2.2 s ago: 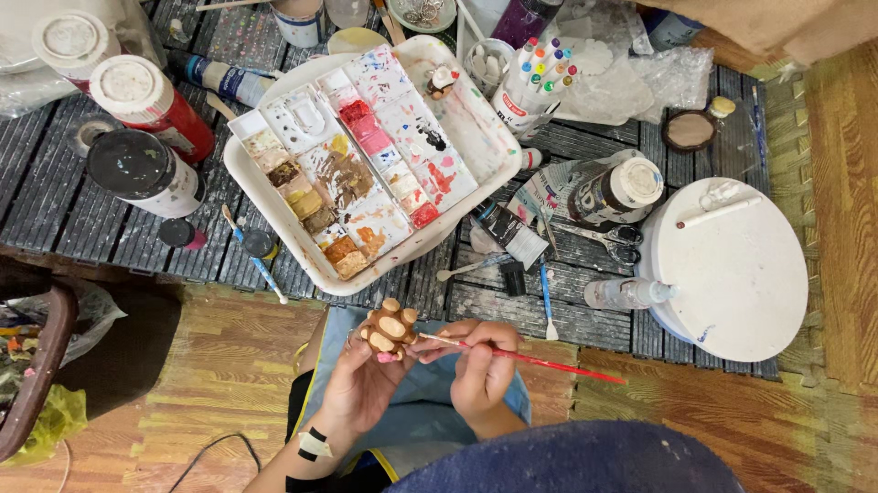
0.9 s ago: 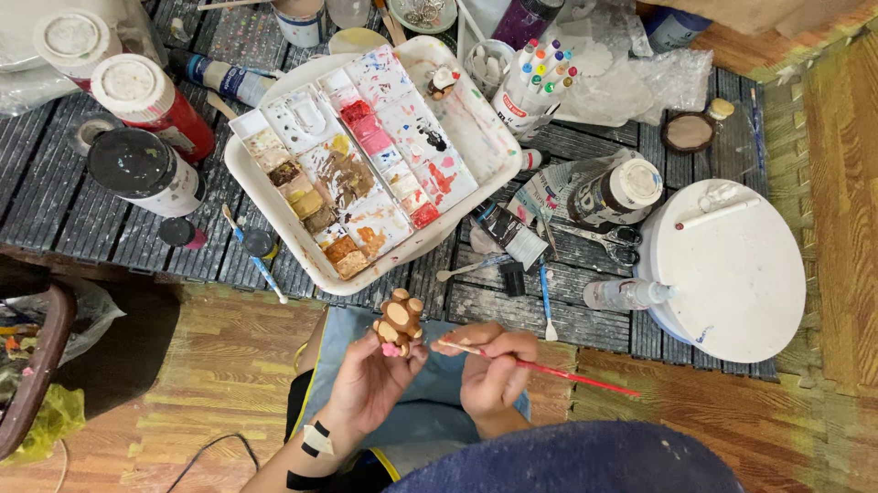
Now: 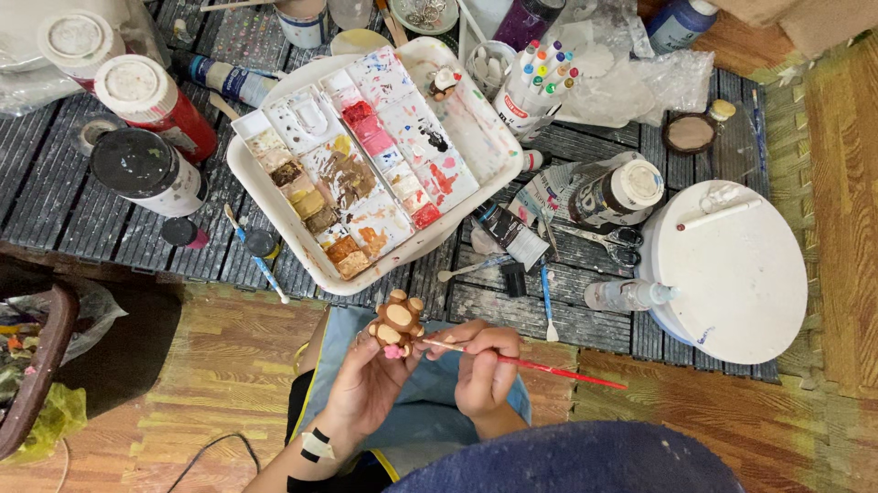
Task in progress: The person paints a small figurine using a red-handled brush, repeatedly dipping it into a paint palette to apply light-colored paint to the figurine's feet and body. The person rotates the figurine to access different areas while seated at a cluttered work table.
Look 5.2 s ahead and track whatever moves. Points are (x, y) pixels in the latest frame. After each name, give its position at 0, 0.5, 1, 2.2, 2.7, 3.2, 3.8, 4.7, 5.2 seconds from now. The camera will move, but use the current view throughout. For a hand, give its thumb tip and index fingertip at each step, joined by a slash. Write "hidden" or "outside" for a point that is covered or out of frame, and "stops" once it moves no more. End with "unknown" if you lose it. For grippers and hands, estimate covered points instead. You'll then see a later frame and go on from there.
red-handled paintbrush: (523, 363) (522, 362) (522, 357) (534, 338) (523, 354) (471, 355) (480, 350) (472, 356) (465, 354)
left hand: (371, 339)/(401, 312) (373, 333)/(404, 310) (384, 320)/(411, 318) (373, 336)/(385, 321) (376, 343)/(377, 321) (387, 345)/(355, 285) (391, 338)/(360, 295) (399, 345)/(365, 292) (404, 339)/(377, 290)
right hand: (487, 357)/(473, 347) (482, 353)/(470, 342) (474, 339)/(479, 336) (490, 320)/(492, 315) (483, 318)/(469, 310) (433, 323)/(443, 316) (438, 313)/(438, 312) (420, 348)/(446, 331) (415, 336)/(447, 328)

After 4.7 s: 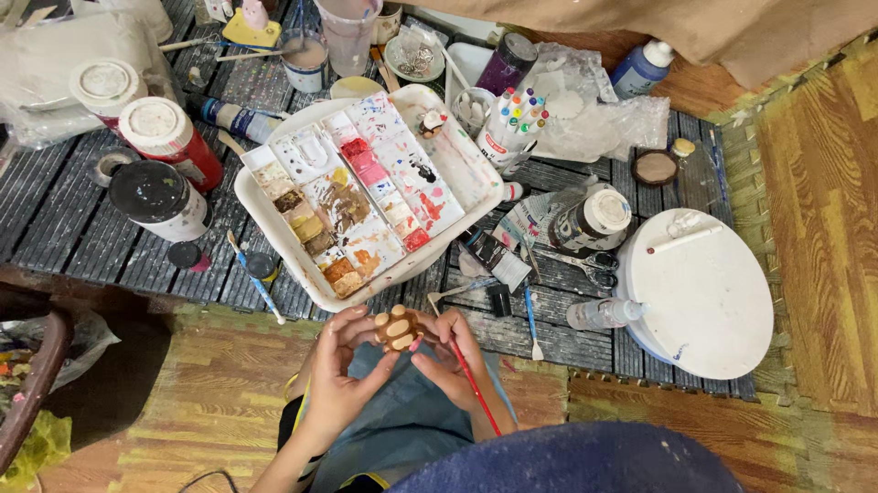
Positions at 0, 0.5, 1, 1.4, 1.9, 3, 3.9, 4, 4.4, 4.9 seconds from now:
small brown bear figurine with pink bow: (398, 329) (390, 327) (357, 329) (303, 354) (320, 341) (395, 370) stops
red-handled paintbrush: (465, 367) (459, 365) (480, 358) (447, 278) (401, 262) (502, 320) (497, 318) (497, 317) stops
left hand: (395, 358)/(362, 308) (400, 352)/(374, 305) (369, 345)/(328, 296) (315, 353)/(256, 342) (317, 346)/(279, 334) (375, 362)/(369, 352) stops
right hand: (416, 360)/(440, 343) (411, 349)/(441, 341) (438, 322)/(442, 313) (399, 279)/(380, 285) (359, 282)/(370, 276) (444, 342)/(441, 347) stops

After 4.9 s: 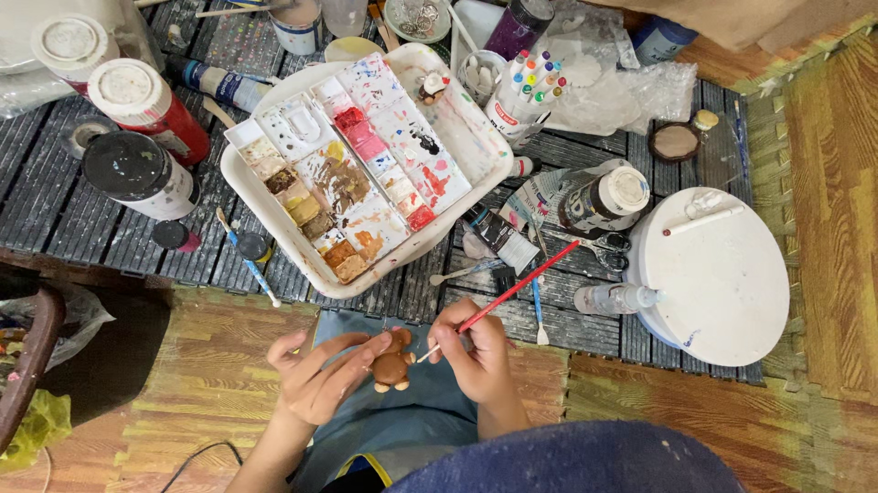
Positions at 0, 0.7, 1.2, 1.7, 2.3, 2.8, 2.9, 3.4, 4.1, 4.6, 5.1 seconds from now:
red-handled paintbrush: (497, 301) (534, 361) (519, 359) (522, 358) (522, 356) (521, 353) (522, 351) (517, 350) (516, 355) (514, 349) (513, 344)
left hand: (369, 354)/(368, 343) (402, 367)/(375, 331) (401, 365)/(375, 331) stops
right hand: (440, 326)/(439, 333) (462, 346)/(465, 340) (442, 344)/(447, 337) (442, 342)/(447, 339) stops

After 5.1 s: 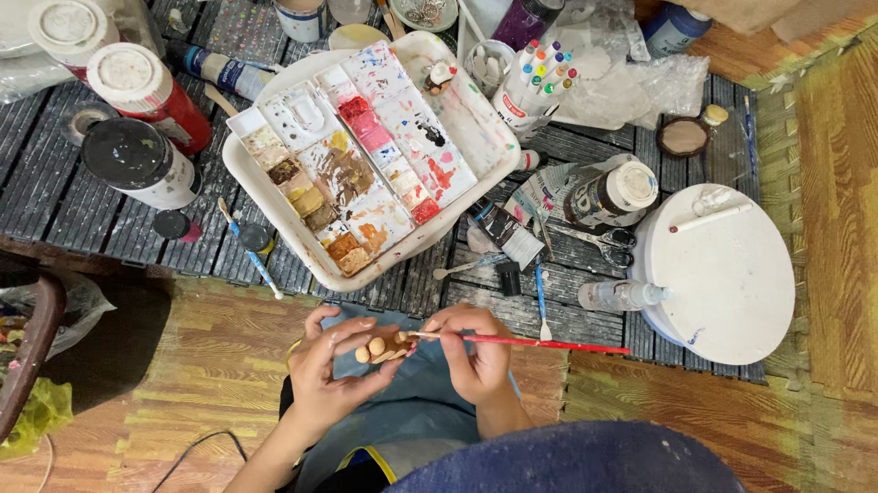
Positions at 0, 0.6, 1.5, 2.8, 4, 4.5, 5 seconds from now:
red-handled paintbrush: (517, 341) (531, 371) (521, 375) (523, 368) (516, 354) stops
left hand: (396, 361)/(370, 325) (385, 352)/(378, 327) (383, 350)/(378, 325) (379, 351)/(374, 327) (399, 387)/(392, 322) stops

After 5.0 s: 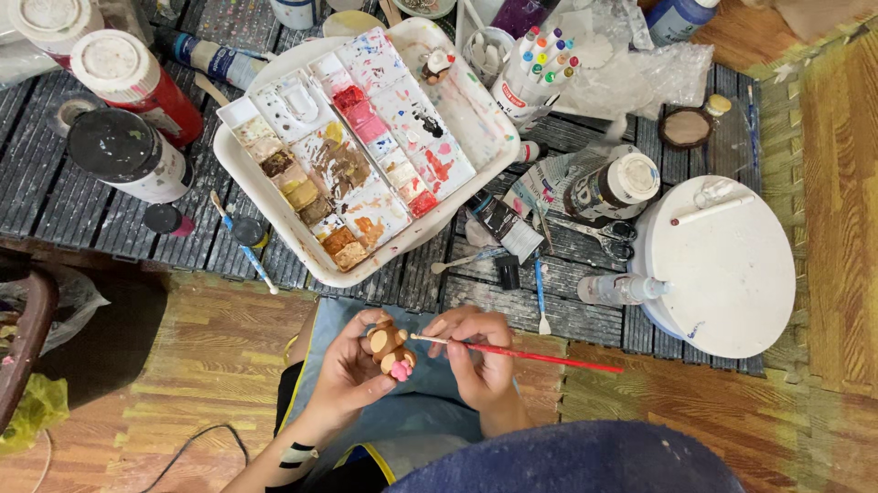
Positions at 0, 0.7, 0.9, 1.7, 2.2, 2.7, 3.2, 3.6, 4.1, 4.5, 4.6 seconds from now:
small brown bear figurine with pink bow: (390, 349) (389, 349) (390, 347) (392, 342) (391, 341) (362, 323) (340, 318) (348, 326) (402, 351) (411, 352) (413, 353)
red-handled paintbrush: (516, 352) (510, 352) (512, 349) (514, 355) (512, 358) (544, 292) (460, 242) (524, 281) (535, 324) (533, 315) (532, 313)
left hand: (392, 383)/(387, 318) (394, 382)/(387, 317) (394, 382)/(388, 319) (401, 375)/(380, 318) (400, 375)/(378, 318) (373, 353)/(331, 295) (352, 344)/(302, 293) (358, 353)/(314, 293) (405, 383)/(380, 318) (412, 385)/(390, 319) (414, 384)/(391, 320)
right hand: (452, 341)/(459, 333) (445, 341)/(453, 331) (448, 337)/(456, 325) (446, 334)/(457, 323) (441, 336)/(451, 325) (475, 287)/(489, 282) (418, 250)/(426, 247) (467, 271)/(467, 268) (483, 329)/(477, 327) stops

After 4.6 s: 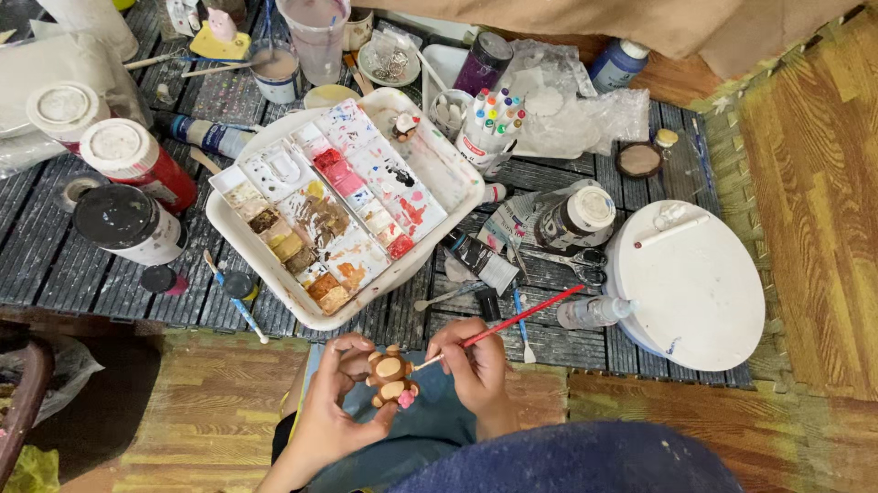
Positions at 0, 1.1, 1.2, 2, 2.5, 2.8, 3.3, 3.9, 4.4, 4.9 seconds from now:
small brown bear figurine with pink bow: (391, 377) (225, 391) (223, 391) (227, 401) (321, 390) (359, 390) (368, 392) stops
red-handled paintbrush: (498, 327) (421, 286) (423, 279) (412, 306) (476, 337) (484, 353) stops
left hand: (394, 406)/(368, 346) (238, 414)/(185, 375) (236, 413)/(182, 375) (242, 422)/(185, 384) (322, 420)/(299, 362) (357, 419)/(342, 358) (366, 423)/(354, 358) stops
right hand: (449, 343)/(447, 344) (381, 292)/(383, 289) (386, 288)/(381, 286) (379, 309)/(372, 296) (452, 338)/(448, 338) (458, 359)/(453, 358) (459, 366)/(458, 362) (457, 363)/(454, 362) (464, 353)/(461, 354) (458, 356)/(455, 357)

